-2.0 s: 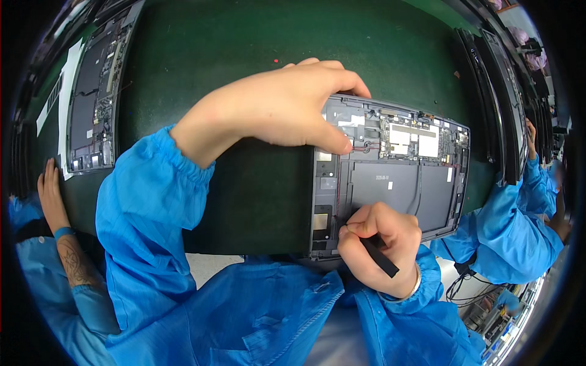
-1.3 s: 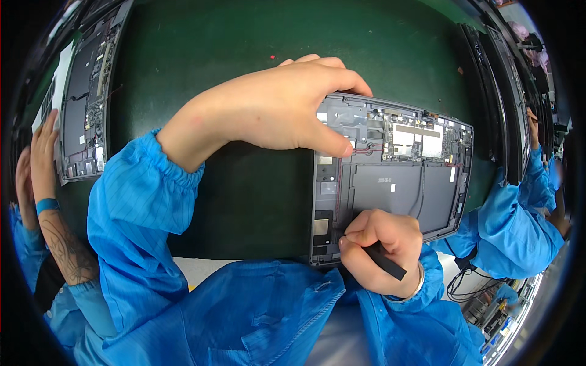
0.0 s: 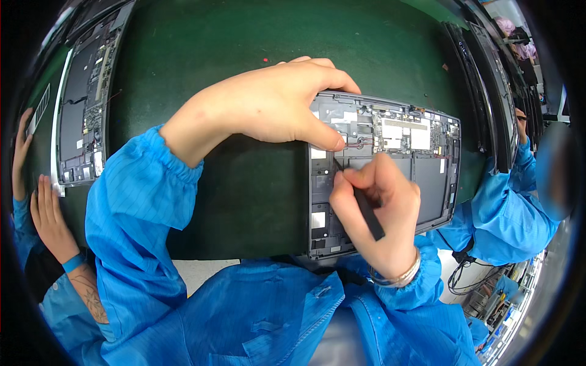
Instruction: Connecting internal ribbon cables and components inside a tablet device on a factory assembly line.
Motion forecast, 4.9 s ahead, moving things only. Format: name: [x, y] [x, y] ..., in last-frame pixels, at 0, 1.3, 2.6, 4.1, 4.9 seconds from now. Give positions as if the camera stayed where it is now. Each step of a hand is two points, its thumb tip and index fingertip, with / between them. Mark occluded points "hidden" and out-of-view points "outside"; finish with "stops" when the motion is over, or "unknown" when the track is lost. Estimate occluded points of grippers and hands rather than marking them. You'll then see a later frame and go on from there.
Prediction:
open gray tablet chassis: [385, 174] outside outside stops
open gray tablet chassis: [494, 91] [494, 91] [395, 144] [397, 161] [396, 160]
black plastic spudger: [363, 206] hidden hidden hidden [396, 171]
left hand: [330, 141]/[347, 97] [371, 44]/[369, 22] [321, 211]/[302, 175] [345, 148]/[350, 138] [341, 156]/[348, 146]
right hand: [334, 182]/[354, 190] outside [445, 204]/[451, 210] [376, 184]/[379, 172] [387, 185]/[393, 176]

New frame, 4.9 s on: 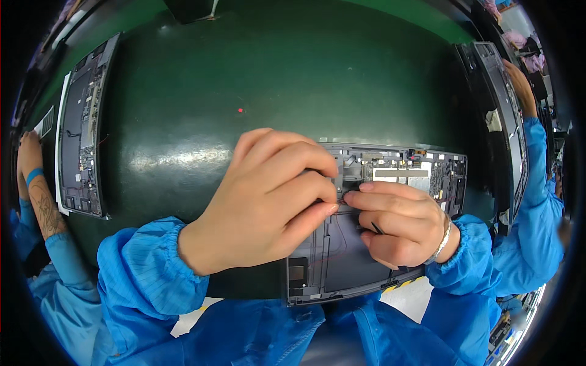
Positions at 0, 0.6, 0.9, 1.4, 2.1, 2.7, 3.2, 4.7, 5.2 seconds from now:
black plastic spudger: [376, 228] hidden hidden hidden [370, 246] [436, 227] [389, 236] hidden [417, 264]
left hand: [317, 210]/[321, 205] [302, 206]/[303, 205] [289, 210]/[302, 202] [289, 209]/[300, 205] [290, 201]/[311, 178] [327, 268]/[334, 245] [322, 213]/[324, 207] [313, 201]/[314, 191] [307, 192]/[317, 158]
right hand: [365, 240]/[370, 236] [337, 251]/[347, 253] [329, 244]/[341, 256] [344, 242]/[355, 241] [347, 247]/[351, 240] [389, 220]/[411, 217] [374, 250]/[385, 237] [344, 192]/[338, 176] [384, 223]/[388, 223]

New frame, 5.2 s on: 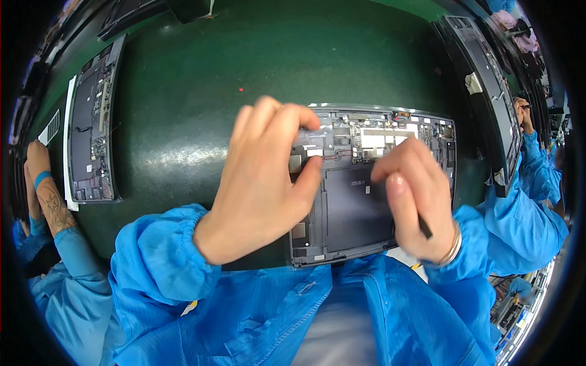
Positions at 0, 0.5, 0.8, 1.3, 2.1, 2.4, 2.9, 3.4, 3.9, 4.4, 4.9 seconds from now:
open gray tablet chassis: [371, 183] [373, 185] [373, 183] [375, 184] [377, 184] [378, 183] [375, 97] outside outside stops
open gray tablet chassis: [485, 91] [485, 91] [485, 91] [485, 91] [485, 91] [485, 91] [485, 91] [485, 91] [486, 90] [503, 107] [353, 139]
black plastic spudger: [418, 218] [345, 247] [350, 246] [359, 259] [351, 213] [359, 265] hidden hidden hidden hidden hidden
left hand: [308, 158]/[314, 125] [312, 156]/[330, 108] [311, 154]/[330, 107] [309, 160]/[332, 108] [311, 160]/[336, 109] [315, 160]/[334, 106] [314, 136]/[342, 17] unknown
right hand: [381, 180]/[385, 179] [321, 230]/[331, 229] [328, 228]/[340, 228] [329, 243]/[343, 247] [327, 199]/[340, 200] [331, 249]/[346, 247] [361, 160]/[384, 142] outside [511, 163]/[512, 163] [518, 196]/[527, 195] [441, 198]/[447, 194]

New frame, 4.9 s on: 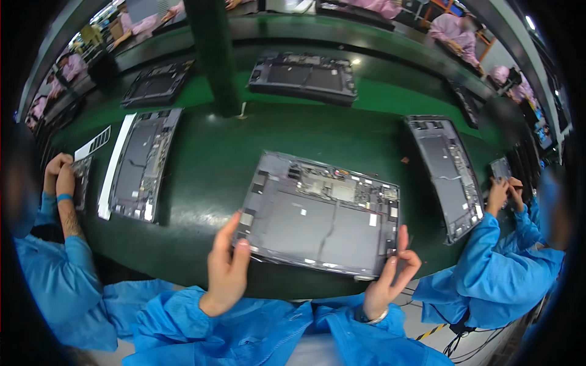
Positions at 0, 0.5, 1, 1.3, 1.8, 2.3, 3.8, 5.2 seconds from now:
open gray tablet chassis: [322, 215] [349, 239] [347, 239] [346, 238] stops
black plastic spudger: hidden [431, 268] [343, 223] [331, 234] [318, 238] hidden [327, 238] hidden
left hand: [247, 242]/[240, 215] [291, 223]/[294, 211] [311, 219]/[301, 216] [311, 224]/[304, 219] [306, 225]/[308, 216] [309, 227]/[311, 219] [298, 223]/[297, 216] [281, 227]/[294, 222]
right hand: [396, 258]/[400, 253] [423, 264]/[426, 260] [342, 240]/[340, 231] [336, 252]/[331, 241] [326, 257]/[320, 246] [328, 251]/[319, 238] [335, 253]/[329, 242] [319, 255]/[314, 247]

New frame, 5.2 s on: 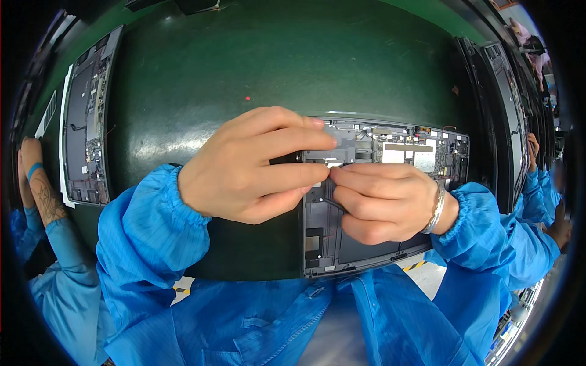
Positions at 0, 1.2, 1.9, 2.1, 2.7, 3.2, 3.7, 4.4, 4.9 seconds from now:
black plastic spudger: hidden hidden hidden [370, 193] [380, 172] [389, 151] [418, 154] [351, 257] [363, 260]
left hand: [295, 180]/[318, 173] [300, 167]/[316, 151] [334, 173]/[331, 170] [332, 173]/[330, 170] [331, 176]/[328, 173] [333, 175]/[332, 168] [325, 171]/[336, 152] [326, 161]/[352, 107] [327, 160]/[352, 107]
right hand: [353, 220]/[350, 215] [344, 219]/[339, 218] [383, 210]/[384, 204] [377, 205]/[379, 205] [376, 197]/[381, 188] [363, 162]/[372, 143] [380, 166]/[405, 153] [329, 243]/[342, 244] [343, 243]/[352, 244]

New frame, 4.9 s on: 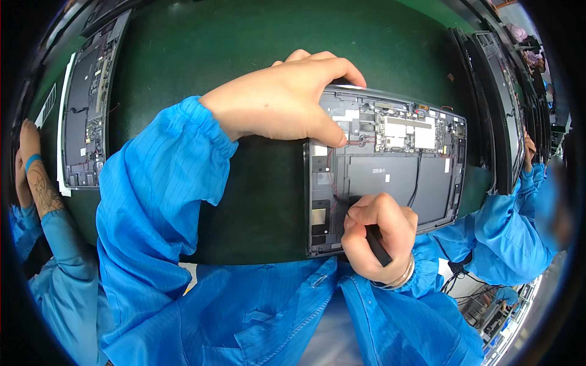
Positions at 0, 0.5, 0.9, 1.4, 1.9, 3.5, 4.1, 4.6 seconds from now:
open gray tablet chassis: [386, 170] [387, 173] [389, 174] [390, 174] [387, 173] outside stops
open gray tablet chassis: [501, 101] [501, 101] [501, 101] [501, 101] [501, 101] [525, 108] [373, 164] [386, 186]
black plastic spudger: [371, 238] [385, 236] [374, 179] [390, 221] hidden hidden [450, 219] [404, 195]
left hand: [332, 137]/[354, 88] [328, 141]/[356, 92] [329, 144]/[356, 94] [330, 140]/[356, 90] [330, 141]/[352, 89] [480, 22]/[477, 16] [293, 258]/[273, 211] [331, 144]/[324, 131]
right hand: [350, 221]/[359, 222] [360, 225]/[368, 227] [369, 170]/[369, 169] [363, 200]/[364, 200] [375, 254]/[396, 236] [527, 180]/[532, 179] [444, 212]/[453, 211] [399, 187]/[402, 184]

